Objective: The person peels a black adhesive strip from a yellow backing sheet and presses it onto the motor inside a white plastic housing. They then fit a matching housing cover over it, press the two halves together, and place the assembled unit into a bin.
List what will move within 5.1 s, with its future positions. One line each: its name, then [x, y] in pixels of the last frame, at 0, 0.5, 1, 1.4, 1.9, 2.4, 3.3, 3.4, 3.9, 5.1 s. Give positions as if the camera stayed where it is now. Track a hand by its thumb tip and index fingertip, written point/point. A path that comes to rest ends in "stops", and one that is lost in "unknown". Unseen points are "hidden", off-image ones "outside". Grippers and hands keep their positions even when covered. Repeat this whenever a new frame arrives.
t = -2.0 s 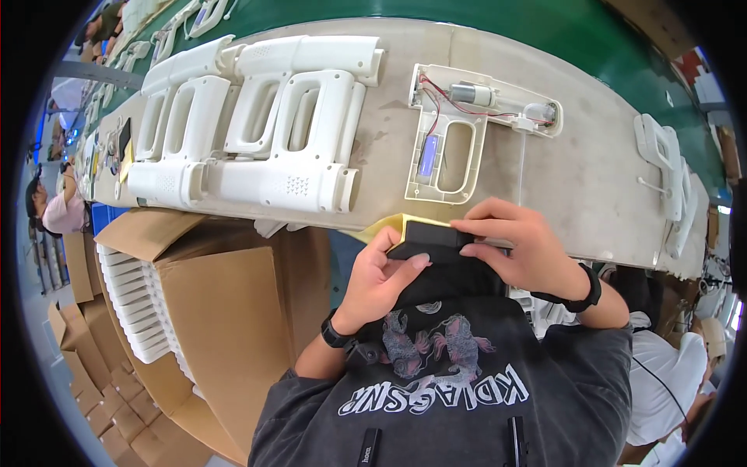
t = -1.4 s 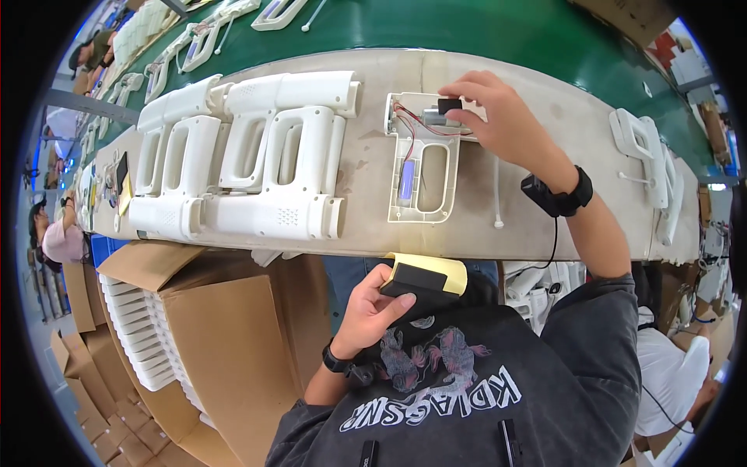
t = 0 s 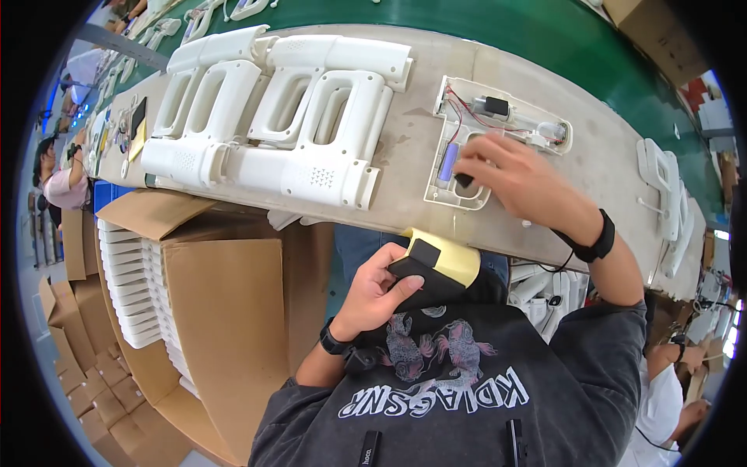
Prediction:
yellow backing sheet with black strips: [437, 266] [447, 276] [447, 280] [435, 279] [434, 280] [425, 273] [442, 267] [441, 266] [429, 268] [460, 282]
white housing half with motor: [488, 126] [488, 126] [488, 126] [488, 126] [488, 126] [488, 126] [533, 133] [531, 135] [521, 136] [580, 209]
white housing cover: [315, 64] [315, 64] [315, 64] [310, 62] [395, 7] [496, 100] [503, 107] [502, 109] [495, 115] [570, 186]
black adhesive strip: [465, 179] [448, 166] [449, 161] [449, 161] [449, 161] hidden hidden hidden hidden hidden
left hand: [419, 280]/[419, 261] [428, 291]/[431, 271] [437, 286]/[444, 241] [421, 284]/[422, 242] [417, 263]/[426, 247] [398, 205]/[396, 173] [432, 206]/[421, 163] [434, 203]/[423, 162] [440, 202]/[426, 176] [489, 193]/[498, 200]
right hand: [487, 191]/[463, 178] [484, 166]/[445, 156] [429, 75]/[406, 44] [397, 77]/[380, 33] [507, 65]/[505, 12] [563, 148]/[566, 96] [565, 148]/[563, 101] [563, 147]/[559, 101] [550, 137]/[542, 100] [625, 204]/[604, 196]

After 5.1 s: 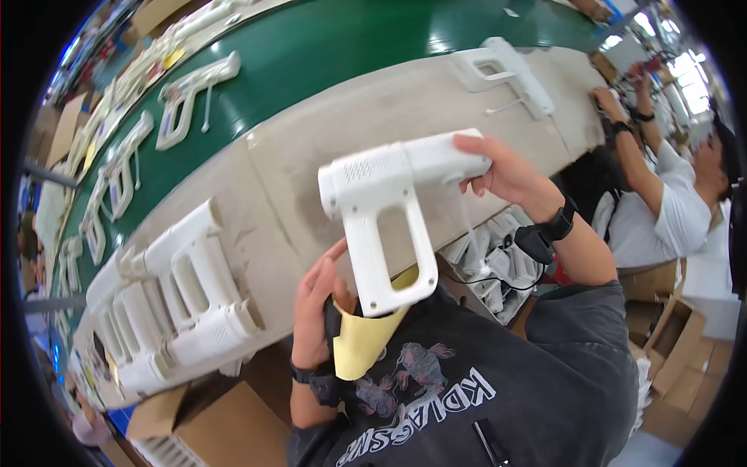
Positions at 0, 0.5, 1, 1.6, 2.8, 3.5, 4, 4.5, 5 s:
yellow backing sheet with black strips: [364, 333] [348, 324] [364, 318] [370, 338] [325, 326] [314, 325] [325, 309] [327, 311] [306, 301]
white housing half with motor: [414, 193] [562, 78] [559, 75] hidden hidden hidden hidden hidden hidden
white housing half with motor: [189, 93] [189, 93] [189, 93] [204, 80] [294, 186] stops
white housing cover: [391, 181] [565, 69] [562, 70] [555, 75] stops
black adhesive strip: hidden hidden hidden hidden [284, 315] [306, 313] [277, 167] [277, 175] [277, 175]
left hand: [328, 253]/[349, 245] [297, 256]/[332, 256] [342, 290]/[332, 261] [373, 363]/[364, 337] [314, 343]/[294, 324] [337, 329]/[317, 313] [329, 334]/[310, 312] [332, 338]/[314, 318] [321, 317]/[303, 312]
right hand: [462, 139]/[442, 148] [595, 100]/[587, 97] [584, 93]/[587, 95] [196, 126]/[202, 111] [336, 265]/[333, 252] [326, 313]/[308, 308] [292, 165]/[281, 155] [301, 130]/[288, 122] [346, 312]/[321, 293]

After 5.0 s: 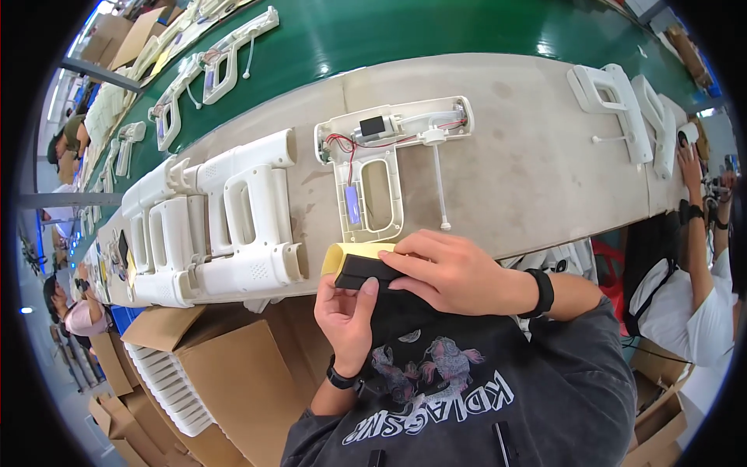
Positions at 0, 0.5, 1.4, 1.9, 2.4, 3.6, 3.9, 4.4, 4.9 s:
yellow backing sheet with black strips: [362, 264] [353, 274] [376, 293] [377, 311] [355, 322] [369, 352] [375, 366] [378, 325] [392, 322]
white housing cover: [254, 257] [254, 257] [254, 257] [254, 257] [254, 257] [297, 276] [385, 260] [382, 118] [382, 128]
black adhesive strip: [394, 271] [388, 278] [353, 207] [351, 202] [351, 202] [351, 202] [351, 202] hidden hidden
left hand: [372, 285]/[355, 273] [359, 297]/[340, 284] [377, 313]/[362, 292] [376, 317]/[373, 285] [337, 308]/[354, 308] [347, 328]/[337, 291] [386, 334]/[392, 282] [343, 281]/[375, 275] [374, 283]/[398, 279]
right hand: [400, 288]/[384, 262] [398, 285]/[380, 262] [353, 186]/[367, 177] [337, 174]/[337, 165] [206, 192]/[187, 193] [383, 329]/[335, 315] [470, 201]/[402, 172] [463, 126]/[446, 78] [460, 129]/[437, 84]

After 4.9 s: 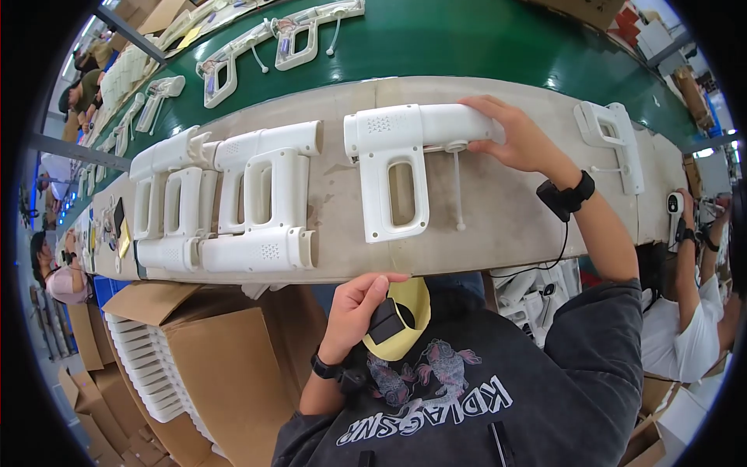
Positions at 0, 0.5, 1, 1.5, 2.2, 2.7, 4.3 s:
yellow backing sheet with black strips: [397, 318] [383, 285] [394, 277] [397, 273] [402, 274] [396, 274] [408, 275]
white housing half with motor: [434, 149] [434, 149] [438, 150] [436, 153] [436, 154] [430, 158] [666, 160]
white housing cover: [405, 137] [405, 134] [404, 137] [404, 142] [406, 142] [403, 144] [672, 158]
left hand: [384, 277]/[405, 278] [355, 223]/[336, 188] [382, 221]/[362, 188] [381, 225]/[360, 192] [389, 221]/[366, 189] [385, 218]/[367, 198] [410, 268]/[416, 240]
right hand: [476, 146]/[461, 104] [480, 138]/[462, 94] [480, 138]/[459, 94] [478, 143]/[457, 99] [476, 143]/[453, 100] [467, 133]/[453, 107] [655, 196]/[657, 196]

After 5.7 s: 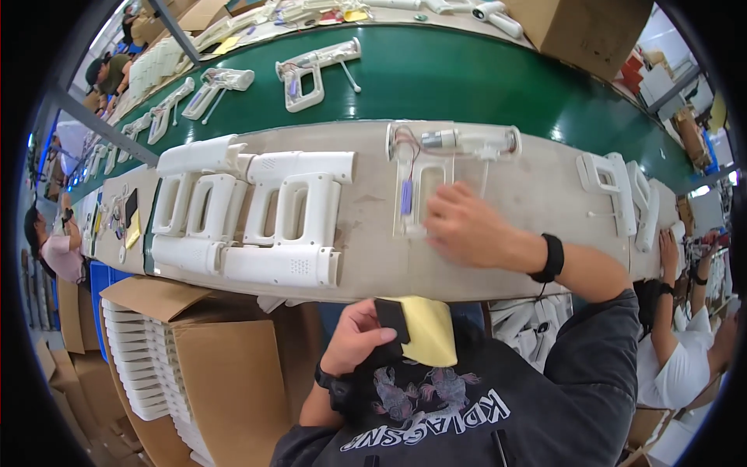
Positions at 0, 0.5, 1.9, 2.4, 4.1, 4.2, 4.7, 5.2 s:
yellow backing sheet with black strips: [418, 328] [389, 300] [387, 289] [388, 293] [408, 284] [407, 283] [411, 284] [394, 298]
white housing half with motor: [441, 155] [439, 199] stops
black adhesive strip: hidden hidden hidden hidden [436, 245] [453, 188] [450, 179] [450, 179]
black adhesive strip: hidden hidden hidden hidden [397, 277] [393, 275] [398, 275] [410, 288]
left hand: [391, 332]/[396, 304] [385, 316]/[367, 292] [437, 289]/[425, 281] [446, 282]/[434, 275] [411, 294]/[397, 286] [410, 295]/[395, 287] [413, 295]/[400, 287] [419, 306]/[410, 293]
right hand: [435, 237]/[439, 228] [445, 278]/[439, 261] [459, 188]/[455, 176] [457, 187]/[454, 175] [443, 261]/[432, 237] [455, 211]/[450, 189] [451, 188]/[451, 170] [422, 299]/[411, 282]

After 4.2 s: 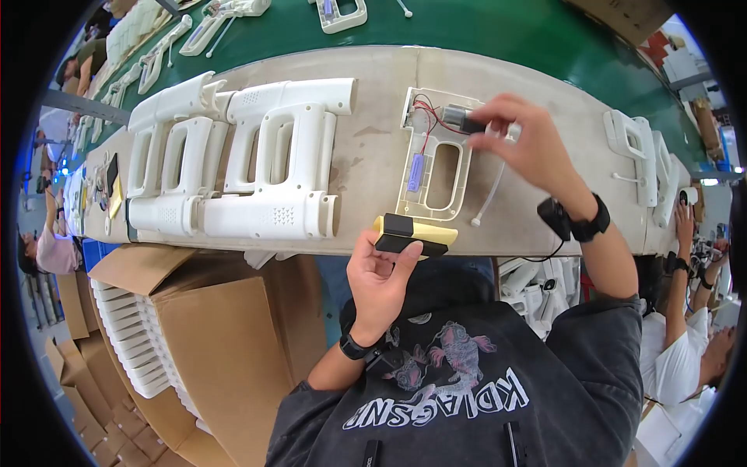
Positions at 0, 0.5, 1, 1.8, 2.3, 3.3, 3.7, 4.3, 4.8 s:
yellow backing sheet with black strips: [414, 235] [420, 235] [398, 251] [422, 271] [418, 268] [377, 293] [367, 295] [380, 274] [393, 261]
white housing half with motor: [449, 132] [449, 132] [449, 132] [449, 132] [449, 132] [449, 132] [449, 132] [449, 132] [483, 141]
white housing cover: [163, 106] [163, 106] [163, 106] [163, 106] [163, 106] [158, 119] [134, 93] [469, 119] [466, 116]
black adhesive strip: [398, 224] [404, 224] [420, 242] [424, 167] [419, 177] [414, 176] [414, 176] hidden hidden
left hand: [418, 249]/[400, 239] [421, 249]/[406, 238] [428, 261]/[417, 245] [423, 270]/[425, 247] [418, 267]/[420, 245] [371, 291]/[370, 255] [352, 271]/[363, 254] [368, 200]/[365, 172] [407, 200]/[390, 167]
right hand: [474, 151]/[468, 125] [469, 125]/[469, 104] [433, 256]/[421, 235] [444, 170]/[419, 161] [438, 174]/[423, 171] [206, 103]/[189, 61] [212, 58]/[196, 7] [536, 152]/[540, 103] [531, 143]/[521, 96]

